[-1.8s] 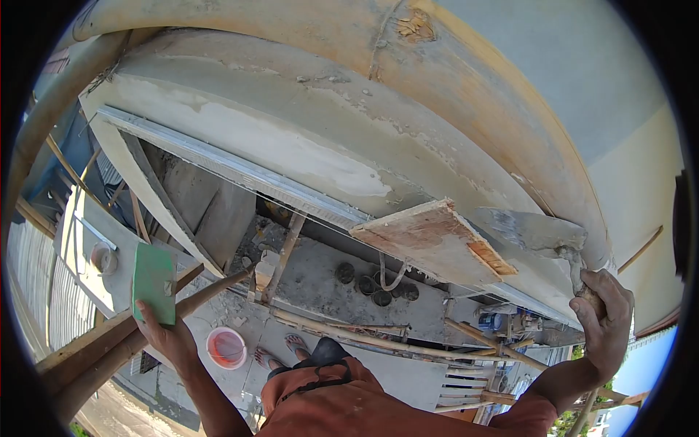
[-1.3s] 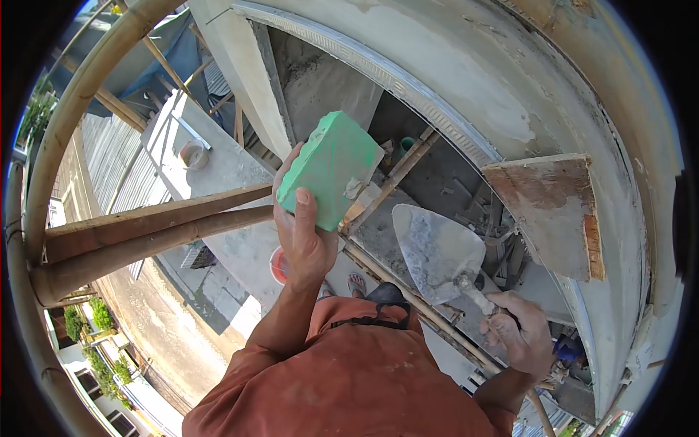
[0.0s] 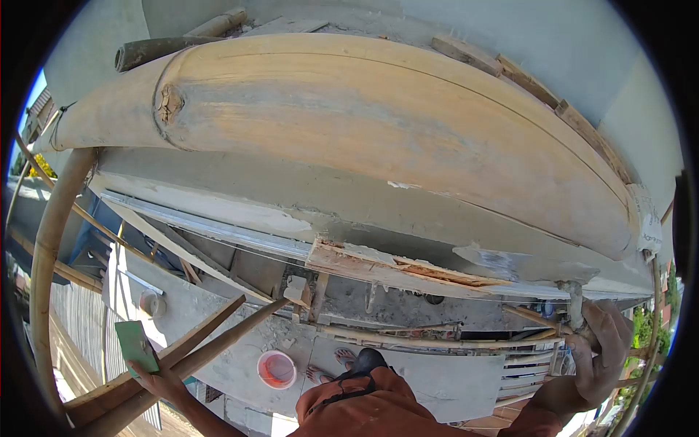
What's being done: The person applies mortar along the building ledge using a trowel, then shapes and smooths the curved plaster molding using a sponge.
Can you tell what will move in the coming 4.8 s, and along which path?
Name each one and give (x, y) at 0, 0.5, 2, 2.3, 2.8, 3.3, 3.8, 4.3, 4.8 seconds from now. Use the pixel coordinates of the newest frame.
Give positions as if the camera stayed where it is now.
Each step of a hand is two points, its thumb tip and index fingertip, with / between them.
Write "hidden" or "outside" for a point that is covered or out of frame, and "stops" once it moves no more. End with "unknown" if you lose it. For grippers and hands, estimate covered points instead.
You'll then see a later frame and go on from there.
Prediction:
metal trowel with wooden handle: (541, 268) (470, 240) (453, 241) (455, 238) (427, 231) (418, 213) (396, 199) (398, 207) (362, 197)
green sponge block: (135, 347) (144, 357) (150, 356) (150, 349) (158, 338) (157, 349) (160, 365) (161, 367) (166, 368)
left hand: (148, 358)/(126, 355) (140, 366)/(137, 358) (147, 367)/(144, 361) (143, 362)/(145, 353) (149, 351)/(151, 341) (150, 362)/(153, 351) (157, 377)/(155, 370) (155, 382)/(157, 371) (161, 383)/(162, 373)
right hand: (562, 347)/(590, 301) (522, 316)/(548, 264) (517, 330)/(555, 275) (518, 326)/(554, 270) (486, 317)/(524, 260) (485, 320)/(520, 256) (476, 308)/(496, 253) (482, 299)/(505, 254) (450, 285)/(465, 239)

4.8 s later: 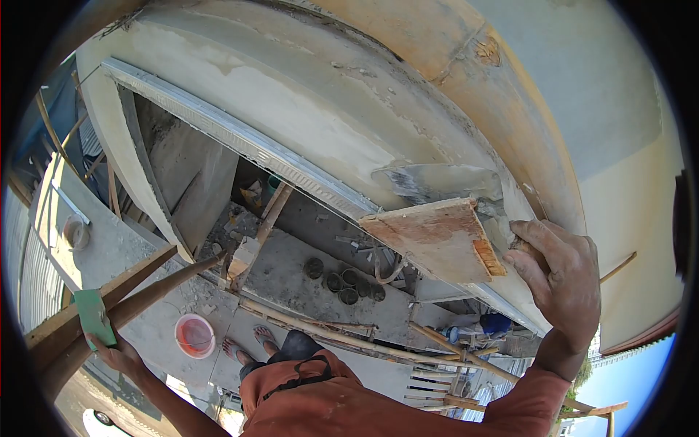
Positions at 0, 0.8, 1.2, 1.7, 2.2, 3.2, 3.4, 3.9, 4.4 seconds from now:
metal trowel with wooden handle: (459, 184) (476, 195) (481, 198) (494, 215) (489, 215) (477, 194) (495, 201) (489, 218) (457, 179)
green sponge block: (94, 318) (100, 305) (99, 308) (101, 303) hidden hidden (107, 297) (109, 298) (111, 292)
left hand: (87, 338)/(87, 324) (91, 323)/(92, 308) stops
right hand: (512, 256)/(526, 231) (521, 271)/(533, 250) (524, 277)/(534, 255) (528, 285)/(541, 263) (523, 283)/(536, 260) (516, 270)/(530, 245) (531, 274)/(545, 251) (521, 273)/(532, 253) (511, 259)/(526, 232)

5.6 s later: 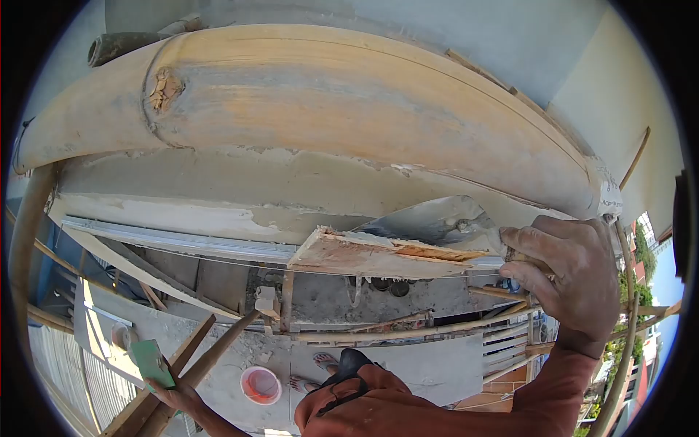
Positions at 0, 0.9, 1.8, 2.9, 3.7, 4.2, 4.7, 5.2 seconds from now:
metal trowel with wooden handle: (442, 222) (476, 238) (502, 233) (508, 238) (508, 239) (510, 236) (511, 237) (567, 260)
green sponge block: (152, 365) (160, 358) (157, 359) (157, 346) (157, 348) (157, 347) (158, 347) (167, 354)
left hand: (145, 379)/(144, 365) (153, 377)/(150, 359) (149, 378)/(146, 362) (151, 361)/(145, 347) (153, 364)/(147, 350) (153, 363)/(145, 350) (154, 362)/(147, 349) (157, 376)/(152, 353)
right hand: (509, 270)/(520, 240) (537, 278)/(545, 240) (549, 275)/(558, 244) (557, 280)/(563, 249) (553, 276)/(562, 250) (555, 270)/(561, 245) (557, 274)/(564, 250) (585, 304)/(586, 285)

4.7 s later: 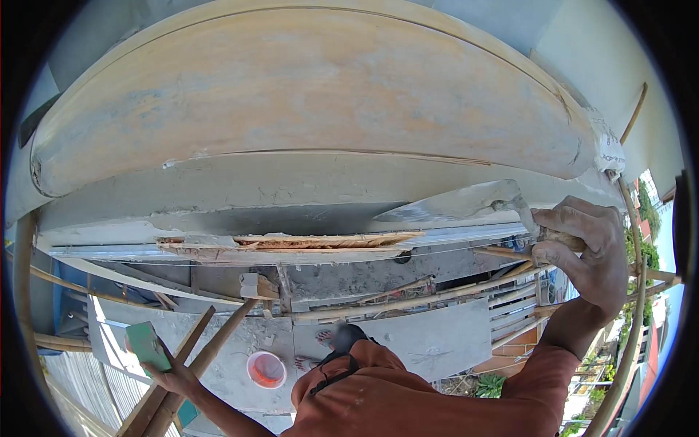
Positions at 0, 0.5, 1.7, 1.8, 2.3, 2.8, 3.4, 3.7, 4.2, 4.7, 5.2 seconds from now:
metal trowel with wooden handle: (470, 203) (557, 227) (215, 342) (216, 342) (233, 372) (253, 399) (233, 381) (246, 382) (274, 351) (263, 361) (214, 377)
green sponge block: (147, 346) (152, 352) (211, 402) (213, 401) (217, 403) (212, 409) (222, 414) (230, 425) (293, 408) (318, 398) (244, 412)
left hand: (145, 360)/(140, 350) (146, 373)/(141, 352) (210, 420)/(200, 402) (211, 420)/(201, 402) (217, 415)/(206, 402) (216, 422)/(209, 414) (220, 428)/(212, 415) outside/(224, 427) (293, 423)/(291, 413) (315, 409)/(315, 401) (245, 427)/(242, 414)
right hand: (536, 253)/(548, 218) (582, 286)/(583, 260) (261, 340)/(259, 333) (262, 340)/(261, 331) (277, 362)/(274, 355) (283, 381)/(287, 379) (262, 364)/(267, 363) (275, 364)/(280, 362) (288, 346)/(295, 345) (274, 358)/(280, 358) (250, 377)/(250, 377)

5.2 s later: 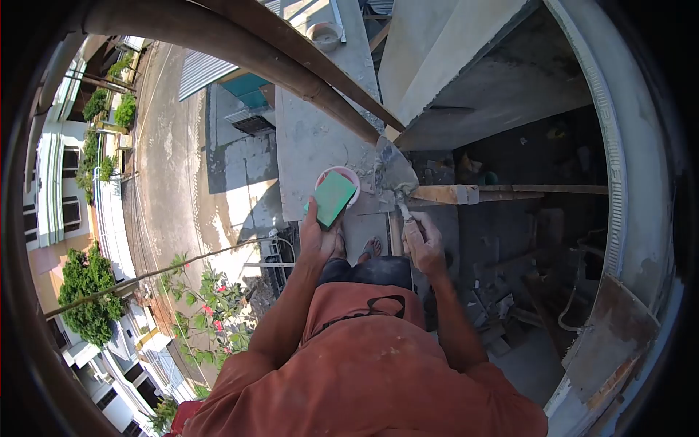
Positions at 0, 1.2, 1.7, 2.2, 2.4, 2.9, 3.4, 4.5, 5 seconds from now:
metal trowel with wooden handle: (394, 172) (439, 228) (452, 238) (474, 228) (484, 218) (458, 209) (452, 200) hidden hidden
green sponge block: (332, 199) (419, 177) (447, 211) (417, 242) (360, 209) (275, 204) (290, 200) (331, 161) (353, 158)
left hand: (310, 201)/(326, 194) (377, 205)/(386, 146) (407, 247)/(403, 170) (382, 278)/(387, 195) (320, 231)/(338, 187) (253, 216)/(267, 200) (265, 209)/(283, 195) (304, 161)/(324, 151) (330, 156)/(346, 151)
right hand: (408, 224)/(404, 222) (457, 282)/(478, 273) (463, 288)/(480, 281) (479, 270)/(492, 264) (478, 262)/(493, 255) (454, 253)/(472, 243) (453, 244)/(472, 237) unknown

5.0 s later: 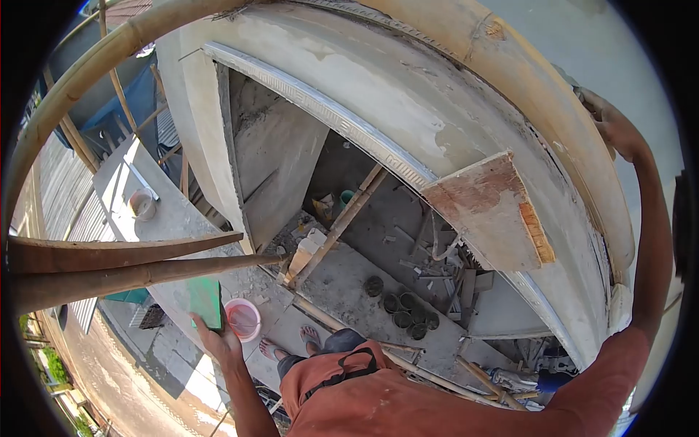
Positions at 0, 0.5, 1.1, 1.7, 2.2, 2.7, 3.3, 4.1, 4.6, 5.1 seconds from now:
metal trowel with wooden handle: (568, 81) (474, 89) (486, 107) hidden hidden (488, 112) (488, 112) hidden hidden hidden
green sponge block: (204, 303) (210, 301) (214, 298) (223, 288) (277, 300) (250, 312) (265, 326) (289, 333) (271, 315) (241, 321)
left hand: (189, 315)/(198, 301) (194, 313)/(202, 301) (197, 311)/(205, 297) (204, 303)/(213, 287) (266, 318)/(272, 304) (243, 330)/(240, 312) (270, 342)/(267, 326) (283, 343)/(290, 336) (301, 364)/(278, 364) (282, 356)/(259, 354)
right hand: (580, 123)/(571, 99) (557, 122)/(545, 102) (556, 120)/(548, 116) (504, 384)/(482, 361) (279, 323)/(274, 306) (290, 334)/(282, 306) (285, 332)/(273, 314) (297, 331)/(286, 323) (271, 321)/(271, 307) (248, 323)/(237, 318)

